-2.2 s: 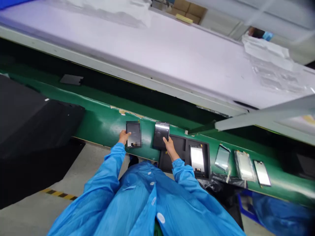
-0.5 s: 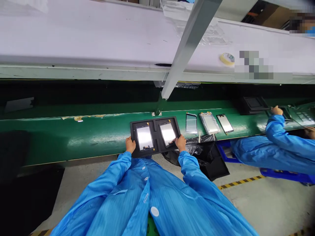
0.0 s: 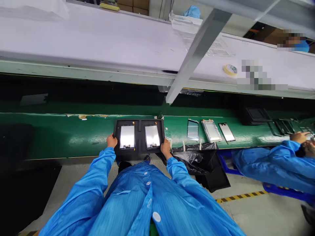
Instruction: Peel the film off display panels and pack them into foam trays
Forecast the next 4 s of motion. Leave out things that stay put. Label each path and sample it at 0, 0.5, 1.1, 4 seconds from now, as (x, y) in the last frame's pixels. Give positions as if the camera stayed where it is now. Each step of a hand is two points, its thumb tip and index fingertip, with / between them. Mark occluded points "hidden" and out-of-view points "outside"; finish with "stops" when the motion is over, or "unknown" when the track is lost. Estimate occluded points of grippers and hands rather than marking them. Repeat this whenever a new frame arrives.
silver-backed display panel: (152, 136) (149, 134) (140, 133) hidden
dark glossy display panel: (33, 100) (33, 100) (33, 100) (150, 135)
left hand: (118, 135)/(116, 133) (114, 132)/(113, 131) (36, 163)/(39, 161) (153, 138)/(151, 138)
right hand: (164, 144)/(165, 138) (163, 139)/(166, 135) (114, 138)/(117, 133) (158, 143)/(159, 138)

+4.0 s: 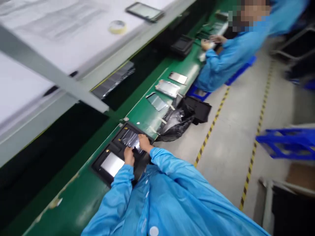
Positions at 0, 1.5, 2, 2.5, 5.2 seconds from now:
dark glossy display panel: (131, 140) (128, 140) (126, 140) (123, 139) (124, 148)
dark glossy display panel: outside outside outside outside (86, 160)
right hand: (140, 141)/(137, 137) (138, 138)/(135, 133) (138, 138)/(137, 134) (136, 138)/(136, 134) (94, 154)/(103, 146)

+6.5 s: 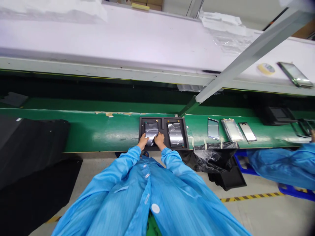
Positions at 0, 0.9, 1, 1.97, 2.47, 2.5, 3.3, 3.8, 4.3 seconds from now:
dark glossy display panel: (151, 133) (151, 127) stops
black foam tray: (17, 144) (17, 144) (17, 144) outside outside outside (136, 146) (160, 136) (162, 153)
left hand: (150, 136)/(147, 132) (68, 157)/(71, 152) (11, 177)/(12, 171) outside outside outside (99, 150)/(101, 148) (140, 141)/(137, 138) (130, 133)/(132, 128)
right hand: (156, 136)/(159, 133) (103, 133)/(103, 127) (76, 137)/(76, 131) (14, 137)/(20, 134) outside outside (161, 144)/(161, 142) (186, 136)/(186, 134) unknown

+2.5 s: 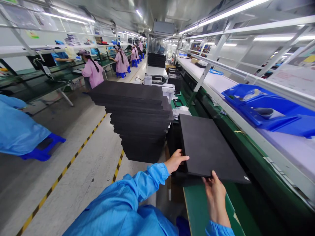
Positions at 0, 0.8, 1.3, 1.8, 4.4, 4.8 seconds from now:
black foam tray: (209, 147) outside outside hidden hidden outside
left hand: (190, 159)/(186, 153) outside outside outside outside outside

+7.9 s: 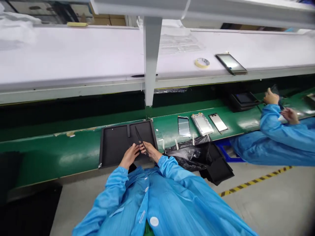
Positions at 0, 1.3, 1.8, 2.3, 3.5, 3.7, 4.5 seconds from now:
clear glass touch panel: (184, 127) (186, 129) (174, 137) (169, 154) (165, 153) (166, 155) (198, 168)
right hand: (140, 143)/(139, 143) (182, 132)/(185, 130) (183, 149)/(180, 143) (195, 147)/(191, 148) (156, 175)/(160, 168) (160, 174)/(161, 173) (234, 156)/(227, 155)

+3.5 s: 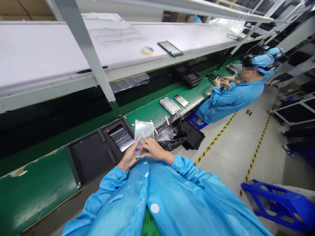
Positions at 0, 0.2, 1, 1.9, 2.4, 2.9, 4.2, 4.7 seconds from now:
clear glass touch panel: (144, 138) (147, 139) (179, 136) (165, 147) (162, 146) (160, 144) (171, 48) (171, 48)
left hand: (139, 141)/(142, 136) (142, 141)/(145, 138) (180, 140)/(177, 138) (163, 153)/(162, 156) unknown
right hand: (141, 158)/(142, 151) (144, 155)/(145, 155) (192, 116)/(189, 119) (180, 143)/(180, 144) unknown

